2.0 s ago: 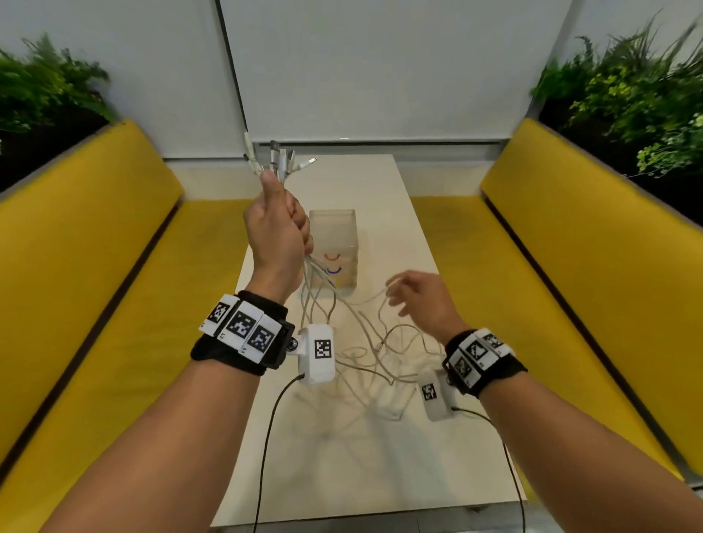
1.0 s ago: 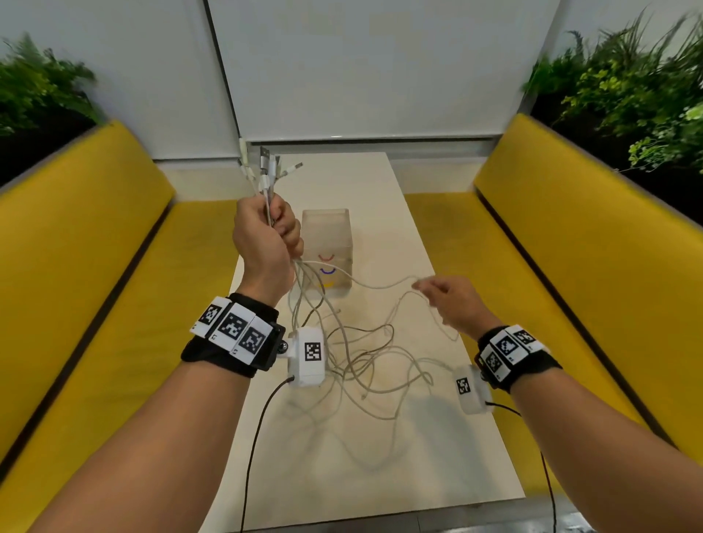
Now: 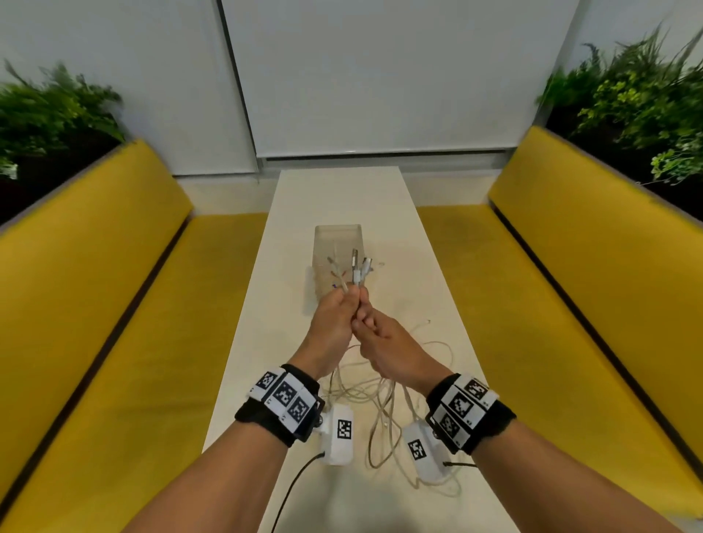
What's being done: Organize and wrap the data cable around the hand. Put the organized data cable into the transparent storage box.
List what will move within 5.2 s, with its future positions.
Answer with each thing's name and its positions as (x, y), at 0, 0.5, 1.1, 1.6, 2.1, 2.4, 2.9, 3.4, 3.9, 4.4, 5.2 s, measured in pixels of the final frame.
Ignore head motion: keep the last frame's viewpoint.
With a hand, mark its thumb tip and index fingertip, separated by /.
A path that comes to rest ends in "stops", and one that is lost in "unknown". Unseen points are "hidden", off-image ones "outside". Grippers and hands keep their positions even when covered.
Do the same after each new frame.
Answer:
bundle of white data cables: (360, 335) (362, 334) (359, 343) (350, 345) (379, 328) (388, 333) (381, 309) (343, 312) (349, 320) (345, 336) (359, 336)
left hand: (353, 285)/(365, 303) (347, 288)/(360, 298) (330, 279)/(339, 302) (297, 281)/(308, 298) (373, 297)/(381, 326) (383, 306)/(379, 331) (354, 303)/(353, 334) (326, 270)/(358, 287) (357, 289)/(366, 309) (322, 279)/(335, 292) (359, 270)/(367, 324)
right hand: (351, 320)/(357, 332) (360, 334)/(367, 355) (362, 338)/(365, 365) (368, 351)/(389, 376) (370, 334)/(381, 349) (374, 328)/(381, 344) (385, 298)/(411, 317) (342, 313)/(337, 331) (358, 344)/(351, 329) (355, 344)/(373, 372) (362, 324)/(381, 340)

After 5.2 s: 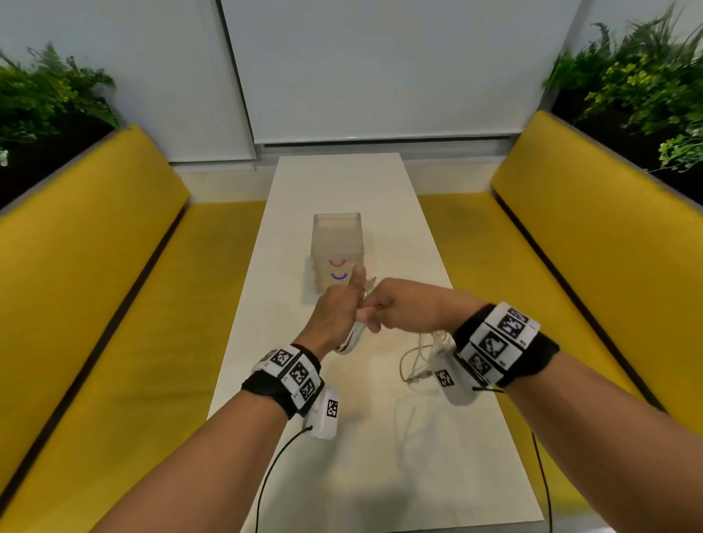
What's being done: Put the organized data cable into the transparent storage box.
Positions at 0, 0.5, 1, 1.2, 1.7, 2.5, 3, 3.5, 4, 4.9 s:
bundle of white data cables: (356, 327) (360, 330) (370, 318) (374, 312) (354, 291) (344, 306) (335, 311) (343, 326) (335, 335) (360, 317)
left hand: (356, 260)/(364, 315) (385, 326)/(386, 335) (385, 330)/(382, 337) (383, 318)/(367, 331) (332, 263)/(347, 309) (336, 271)/(346, 287) (318, 255)/(328, 271) (338, 257)/(343, 279) (323, 261)/(329, 276) (386, 306)/(379, 305)
right hand: (359, 315)/(379, 332) (362, 313)/(382, 337) (369, 312)/(404, 327) (379, 305)/(411, 324) (372, 275)/(375, 300) (344, 322)/(338, 313) (371, 349)/(379, 359) (336, 351)/(342, 325) (365, 375)/(375, 393) (366, 288)/(394, 306)

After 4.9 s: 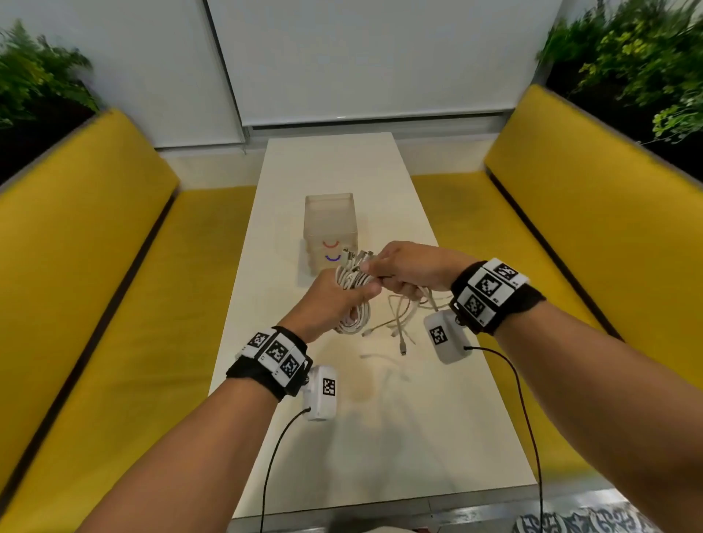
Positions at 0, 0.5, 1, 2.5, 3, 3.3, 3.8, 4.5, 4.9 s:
bundle of white data cables: (355, 295) (338, 285) (312, 267) (325, 289) (326, 292) (354, 310) (350, 310) (334, 270) (337, 279)
left hand: (381, 283)/(373, 282) (352, 283)/(351, 286) (325, 249)/(323, 276) (317, 237)/(321, 246) (354, 264)/(339, 271) (372, 265)/(377, 303) (377, 323)/(380, 310) (348, 263)/(344, 266) (345, 261)/(347, 259)
right hand: (360, 265)/(388, 282) (380, 292)/(405, 295) (362, 267)/(364, 283) (362, 330)/(373, 349) (370, 319)/(391, 339) (358, 300)/(383, 314) (354, 307)/(374, 333) (375, 272)/(358, 277) (353, 276)/(341, 292)

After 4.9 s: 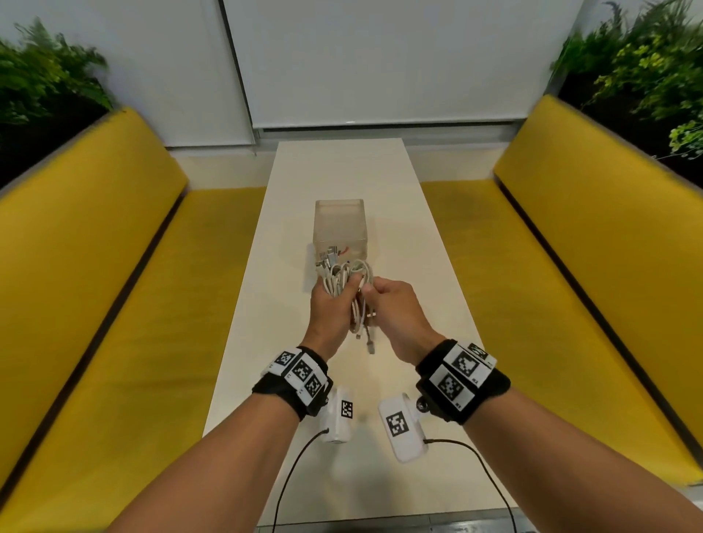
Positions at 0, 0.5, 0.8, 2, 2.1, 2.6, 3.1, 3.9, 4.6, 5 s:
bundle of white data cables: (348, 288) (349, 293) (348, 295) (300, 226) (300, 224) (327, 228) (344, 239) (353, 250) stops
transparent storage box drawer: (341, 231) (341, 231) (341, 231) (341, 226) (342, 226) (349, 254) (352, 260) stops
left hand: (357, 271)/(358, 268) (364, 284)/(366, 294) (364, 289)/(365, 292) (319, 213)/(315, 225) (320, 214)/(315, 227) (339, 228)/(323, 221) (350, 249)/(336, 232) (355, 247)/(349, 252) (353, 261)/(344, 262) (353, 260)/(348, 258)
right hand: (365, 286)/(352, 301) (373, 308)/(356, 316) (365, 316)/(363, 304) (340, 252)/(337, 253) (338, 248)/(335, 250) (347, 288)/(342, 291) (345, 293)/(340, 298) (347, 293)/(341, 292) (345, 298)/(337, 294) (346, 299)/(338, 292)

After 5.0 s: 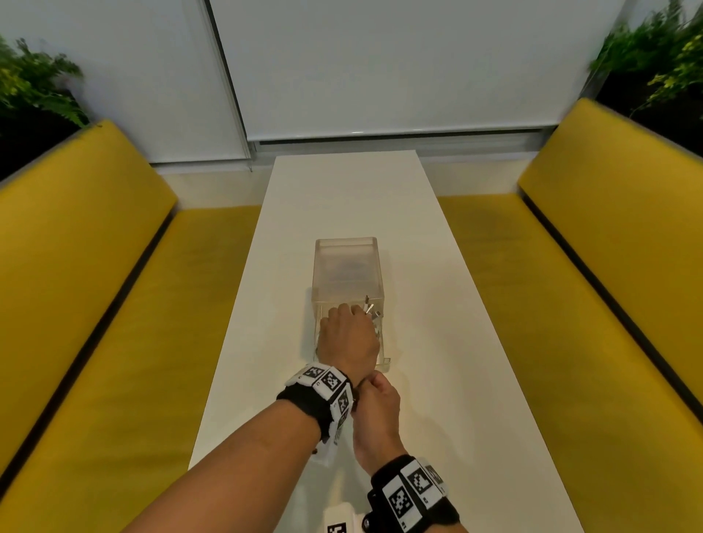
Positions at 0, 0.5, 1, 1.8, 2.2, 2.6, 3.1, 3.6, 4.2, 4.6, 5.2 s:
bundle of white data cables: (370, 316) (371, 325) (372, 334) (373, 334) (373, 337) (377, 333) (379, 321) (373, 325) (365, 324) (369, 322) (358, 326)
transparent storage box drawer: (371, 341) (370, 347) (373, 345) (371, 342) (371, 343) (370, 342) (373, 333) (370, 329) (363, 329) (366, 327) (358, 329)
left hand: (364, 329)/(358, 322) (361, 312)/(353, 321) (359, 310)/(356, 322) (360, 307)/(363, 333) (353, 309)/(352, 295) (372, 313)/(371, 328) (363, 311)/(367, 327) (368, 304)/(359, 317) (356, 318)/(356, 310) (362, 318)/(355, 322) (354, 337)/(354, 316)
right hand: (357, 390)/(346, 382) (355, 390)/(353, 395) (355, 391)/(353, 392) (361, 384)/(360, 389) (360, 385)/(360, 390) (359, 381)/(359, 388) (367, 378)/(366, 381) (360, 364)/(360, 371) (355, 361)/(355, 367) (356, 357)/(355, 361) (357, 359)/(351, 358)

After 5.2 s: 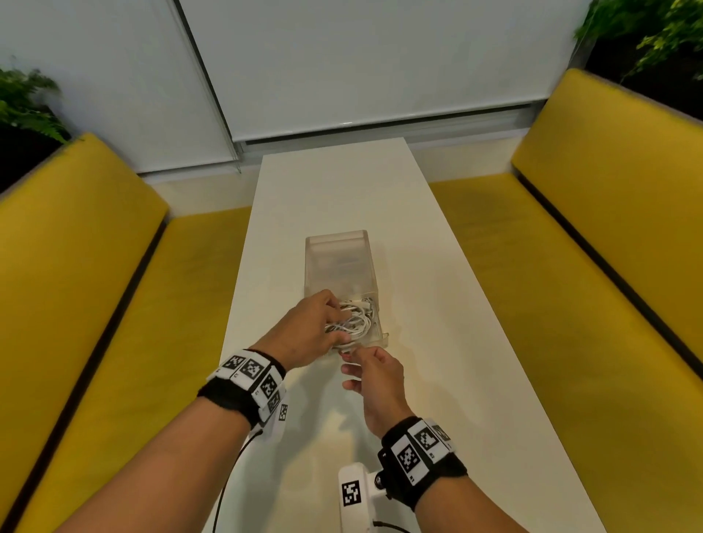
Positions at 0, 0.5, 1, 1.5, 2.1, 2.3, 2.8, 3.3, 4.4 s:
bundle of white data cables: (354, 321) (358, 316) (356, 314) (356, 313) (357, 309) (360, 305) (349, 299) (349, 295) (343, 287)
transparent storage box drawer: (354, 324) (357, 322) (355, 321) (353, 318) (353, 315) (353, 311) (348, 306) (349, 304) (344, 299)
left hand: (350, 333)/(349, 311) (354, 327)/(351, 315) (342, 319)/(349, 321) (342, 328)/(351, 311) (346, 320)/(351, 315) (351, 317)/(350, 314) (332, 324)/(346, 323) (331, 317)/(339, 316) (360, 322)/(343, 301)
right hand: (355, 355)/(349, 354) (358, 351)/(355, 352) (354, 348)/(350, 351) (355, 344)/(350, 350) (354, 343)/(349, 349) (356, 340)/(350, 344) (352, 334)/(348, 340) (349, 335)/(348, 341) (350, 331)/(343, 338)

